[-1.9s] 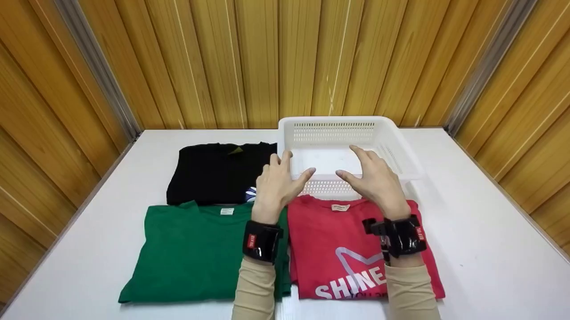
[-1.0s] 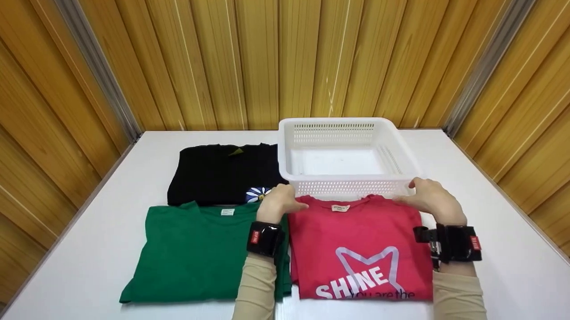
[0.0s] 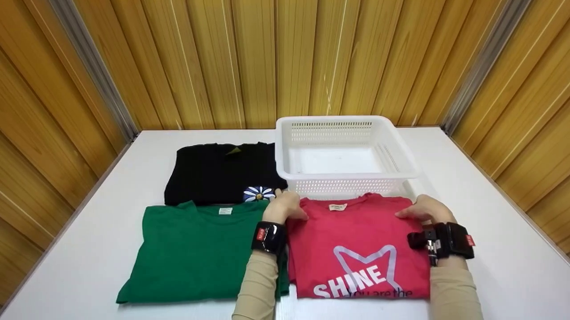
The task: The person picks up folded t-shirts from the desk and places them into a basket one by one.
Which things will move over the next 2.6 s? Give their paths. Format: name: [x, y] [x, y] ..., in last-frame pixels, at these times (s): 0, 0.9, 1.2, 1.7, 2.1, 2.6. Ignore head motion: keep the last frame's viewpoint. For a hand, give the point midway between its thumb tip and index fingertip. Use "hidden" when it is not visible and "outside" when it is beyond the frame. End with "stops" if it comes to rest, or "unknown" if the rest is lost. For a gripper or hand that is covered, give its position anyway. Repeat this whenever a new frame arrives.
red t-shirt with star print: [359, 246] [359, 247] [360, 247] [360, 244] [362, 231] [359, 194]
left hand: [306, 218] [309, 222] [308, 220] [307, 222] [309, 214] [304, 179]
right hand: [409, 220] [400, 220] [395, 215] [402, 214] [411, 203] [421, 178]

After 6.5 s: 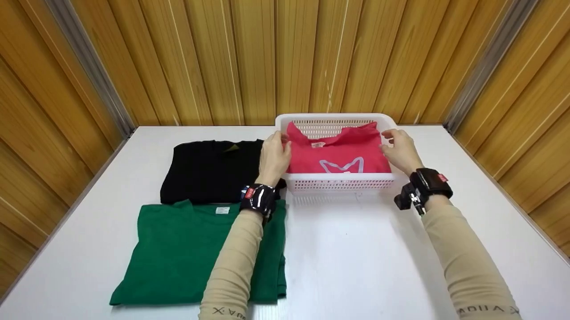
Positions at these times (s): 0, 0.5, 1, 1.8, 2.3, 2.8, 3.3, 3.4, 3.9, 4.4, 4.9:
green t-shirt: [203, 252] [203, 252] [203, 252] [203, 252] [211, 253] [212, 253] [212, 254] [212, 253] [213, 253] [224, 254] [258, 252]
left hand: [293, 142] [286, 159] [256, 183] [182, 198] [158, 211] [154, 227] [158, 229] [159, 230] [166, 227] [179, 228] [217, 229]
right hand: [387, 143] [355, 149] [310, 177] [288, 214] [282, 221] [277, 223] [273, 224] [271, 224] [268, 226] [281, 227] [316, 223]

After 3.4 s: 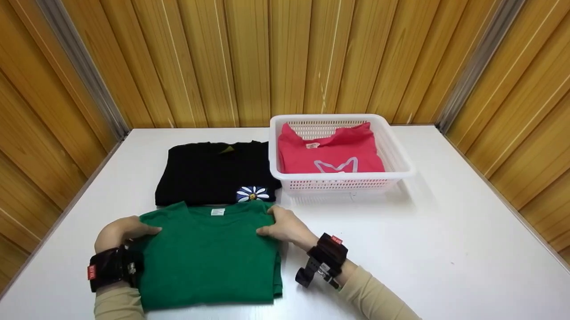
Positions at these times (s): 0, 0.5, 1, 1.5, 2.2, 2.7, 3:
green t-shirt: [208, 254] [209, 254] [220, 255] [253, 252] [288, 243] [301, 218] [307, 202]
left hand: [155, 232] [161, 229] [174, 230] [213, 230] [246, 217] [253, 201] [259, 188]
right hand: [266, 225] [264, 227] [277, 227] [311, 223] [343, 209] [366, 191] [376, 180]

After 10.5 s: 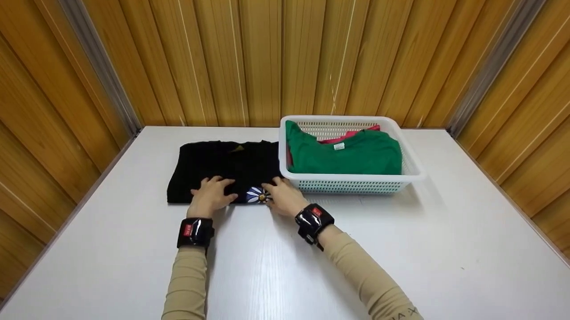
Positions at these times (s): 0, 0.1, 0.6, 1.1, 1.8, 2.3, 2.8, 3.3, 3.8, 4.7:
black t-shirt with daisy print: [228, 172] [228, 172] [228, 173] [228, 176] [227, 192] [227, 201] [226, 201] [226, 203] [225, 216] [228, 223]
left hand: [239, 190] [238, 190] [238, 192] [237, 195] [235, 212] [231, 219] [226, 197] [226, 203] [221, 212] [193, 197]
right hand: [269, 196] [270, 196] [269, 197] [269, 203] [272, 223] [273, 234] [261, 220] [263, 220] [262, 234] [292, 206]

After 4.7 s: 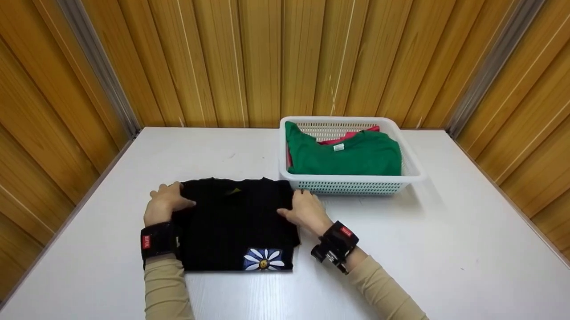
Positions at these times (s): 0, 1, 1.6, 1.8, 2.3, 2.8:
left hand: [192, 198] [180, 208] [182, 206] stops
right hand: [292, 207] [289, 208] [287, 208] [284, 202] [284, 209] [280, 199]

